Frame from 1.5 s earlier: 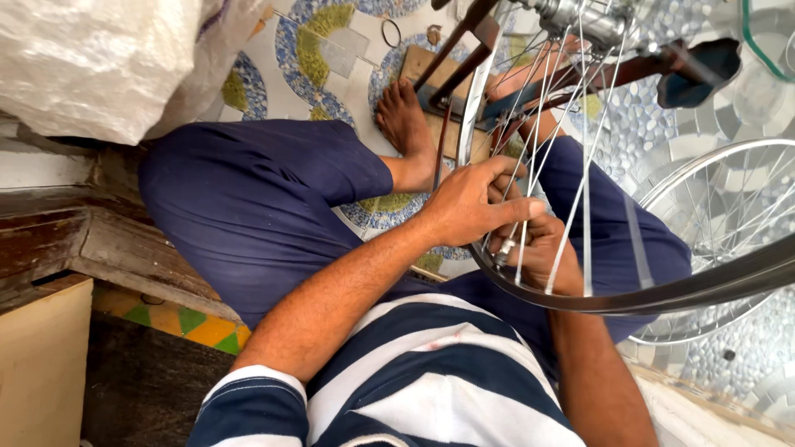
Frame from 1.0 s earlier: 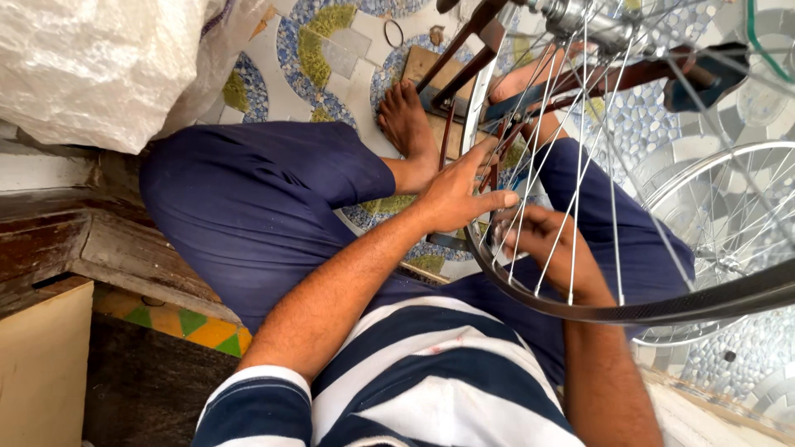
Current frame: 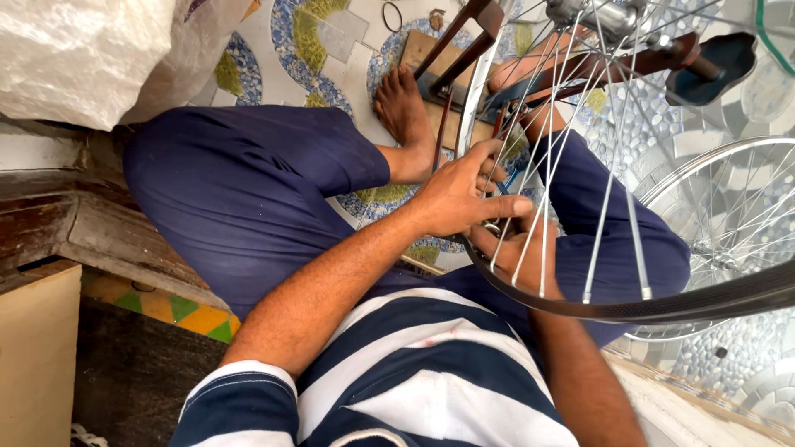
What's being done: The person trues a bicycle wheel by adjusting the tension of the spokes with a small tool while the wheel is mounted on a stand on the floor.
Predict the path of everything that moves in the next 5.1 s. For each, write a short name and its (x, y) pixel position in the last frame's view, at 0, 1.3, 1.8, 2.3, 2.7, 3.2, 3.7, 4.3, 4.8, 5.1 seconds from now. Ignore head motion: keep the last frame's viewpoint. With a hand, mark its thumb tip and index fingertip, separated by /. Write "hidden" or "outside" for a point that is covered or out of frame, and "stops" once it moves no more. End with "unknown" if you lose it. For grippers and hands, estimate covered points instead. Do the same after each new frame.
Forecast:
spoked bicycle wheel with dark-sided rim: (594, 15) (587, 20) (587, 18) (585, 11) (589, 24) (584, 14) (580, 18) (580, 9) (578, 21) (585, 22)
small round metal spoke wrench: (494, 228) (481, 225) (480, 231) (488, 246) (480, 223) (490, 216) (477, 215) (483, 227) (490, 240) (491, 247)
left hand: (528, 208)/(498, 140) (507, 189)/(495, 146) (514, 194)/(505, 154) (519, 199)/(505, 157) (508, 200)/(496, 153) (504, 188)/(496, 155) (484, 196)/(488, 188) (487, 225)/(473, 207) (494, 265)/(491, 244) (498, 258)/(490, 226)
right hand: (474, 236)/(486, 217) (486, 224)/(486, 204) (489, 238)/(480, 211) (485, 248)/(483, 229) (463, 233)/(479, 228) (492, 231)/(500, 215) (478, 217)/(479, 186) (469, 257)/(475, 242) (487, 291)/(489, 279) (490, 290)/(495, 284)

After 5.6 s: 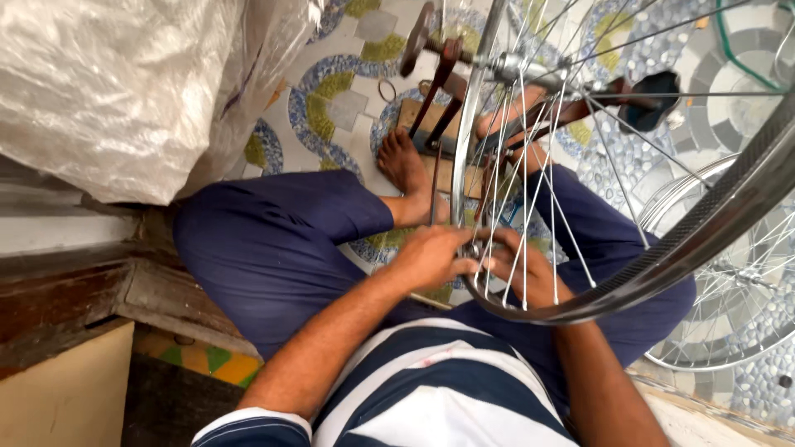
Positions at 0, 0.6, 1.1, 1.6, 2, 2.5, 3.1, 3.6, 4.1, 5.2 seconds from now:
spoked bicycle wheel with dark-sided rim: (532, 72) (523, 76) (519, 78) (555, 87) (533, 86) (527, 84) (534, 72) (536, 73) (527, 73) (505, 80)
small round metal spoke wrench: (476, 251) (471, 255) (472, 257) (478, 238) (510, 246) (500, 243) (481, 264) (478, 258) (491, 254) (518, 290)
left hand: (481, 264)/(477, 235) (476, 233)/(469, 227) (478, 271)/(462, 248) (515, 292)/(507, 266) (462, 311)/(471, 288) (473, 320)/(474, 296) (493, 235)/(476, 191) (493, 235)/(476, 193) (495, 238)/(476, 195) (520, 241)/(501, 209)
right hand: (490, 264)/(484, 236) (478, 261)/(474, 235) (486, 258)/(480, 248) (485, 241)/(488, 226) (515, 250)/(509, 243) (506, 250)/(505, 231) (487, 257)/(483, 238) (480, 260)/(478, 240) (465, 256)/(470, 237) (528, 258)/(502, 242)

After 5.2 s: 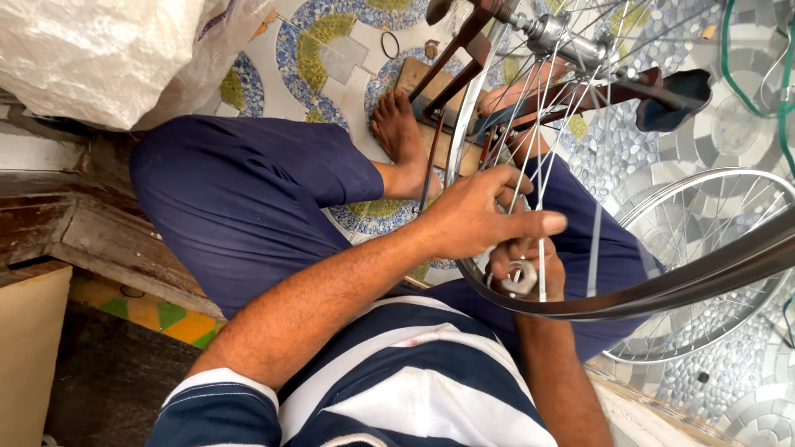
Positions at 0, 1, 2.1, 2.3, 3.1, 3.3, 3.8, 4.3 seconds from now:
spoked bicycle wheel with dark-sided rim: (569, 45) (573, 59) (592, 59) (603, 60) (571, 60) (572, 66) (588, 56) (587, 60)
small round metal spoke wrench: (519, 277) (475, 241) (507, 280) (505, 271) (473, 244) (478, 248) (471, 239) (486, 231)
left hand: (551, 227)/(521, 190) (490, 220)/(495, 211) (505, 284)/(525, 272) (502, 277)/(510, 254) (485, 268)/(480, 242) (485, 266)/(480, 238) (494, 209)/(476, 186) (503, 211)/(492, 163)
right hand: (536, 245)/(512, 225) (474, 254)/(478, 233) (526, 320)/(532, 310) (521, 320)/(530, 309) (585, 307)/(606, 293) (491, 275)/(499, 256) (476, 238)/(469, 224) (496, 228)/(496, 214)

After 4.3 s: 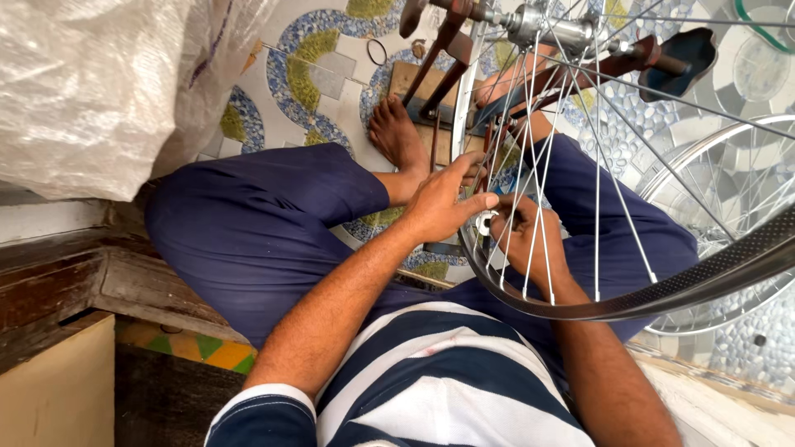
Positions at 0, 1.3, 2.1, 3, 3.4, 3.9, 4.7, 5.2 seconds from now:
spoked bicycle wheel with dark-sided rim: (554, 30) (546, 24) (549, 31) (531, 44) (521, 50) (534, 49) outside (758, 71)
small round metal spoke wrench: (487, 222) (537, 274) (503, 211) (478, 247) (466, 238) (551, 203) hidden hidden
left hand: (497, 201)/(479, 153) (552, 213)/(520, 173) (490, 204)/(480, 145) (480, 197)/(472, 142) (471, 194)/(464, 134) (470, 190)/(474, 129) outside (672, 332)/(681, 147)
right hand: (497, 218)/(495, 203) (548, 275)/(512, 220) (504, 212)/(504, 196) (477, 259)/(472, 238) (474, 247)/(471, 229) (549, 211)/(551, 190) (599, 90)/(605, 59) (554, 112)/(556, 82)

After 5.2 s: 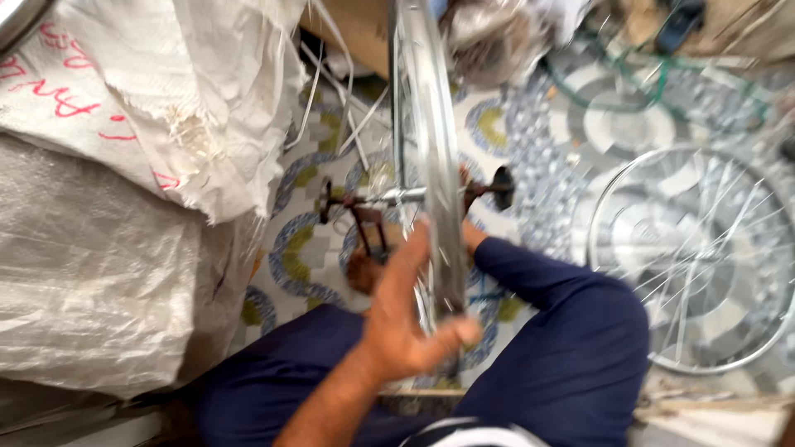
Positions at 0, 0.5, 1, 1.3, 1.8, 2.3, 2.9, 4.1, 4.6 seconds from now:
spoked bicycle wheel with dark-sided rim: (425, 195) (418, 198) (413, 194) (411, 193) (402, 202) stops
small round metal spoke wrench: hidden hidden hidden (487, 310) (486, 309) (482, 346) (468, 349) hidden hidden
left hand: (468, 328)/(431, 232) (450, 395)/(432, 361) (439, 380)/(430, 360) (437, 378)/(430, 357) (450, 400)/(428, 360) (434, 384)/(432, 364) (432, 381)/(428, 358) (447, 383)/(432, 364) (433, 384)/(432, 371)
right hand: (437, 217)/(429, 201) (582, 219)/(584, 194) (509, 293)/(507, 283) (504, 295)/(493, 292) (487, 315)/(482, 297) (473, 318)/(470, 324) (455, 326)/(451, 338) (447, 306)/(450, 304) (450, 317)/(454, 339)

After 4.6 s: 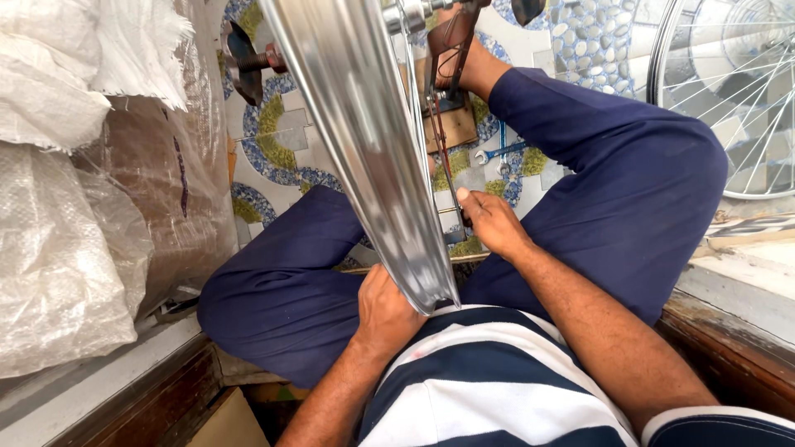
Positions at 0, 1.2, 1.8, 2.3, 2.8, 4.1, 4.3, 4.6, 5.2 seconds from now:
spoked bicycle wheel with dark-sided rim: (388, 31) outside outside (423, 21) hidden (403, 18) (395, 18) (358, 30) (393, 16)
small round metal spoke wrench: hidden (454, 218) (457, 222) hidden hidden (449, 231) (449, 228) (436, 265) (455, 245)
left hand: (432, 286)/(430, 275) (448, 193)/(428, 142) (449, 221)/(446, 196) (459, 237)/(447, 218) unknown
right hand: (460, 194)/(465, 216) (459, 221)/(459, 200) (458, 231)/(459, 208) (472, 272)/(463, 255) (719, 112)/outside (454, 293)/(451, 273) (460, 299)/(455, 279) (470, 309)/(471, 289) (480, 260)/(474, 238)

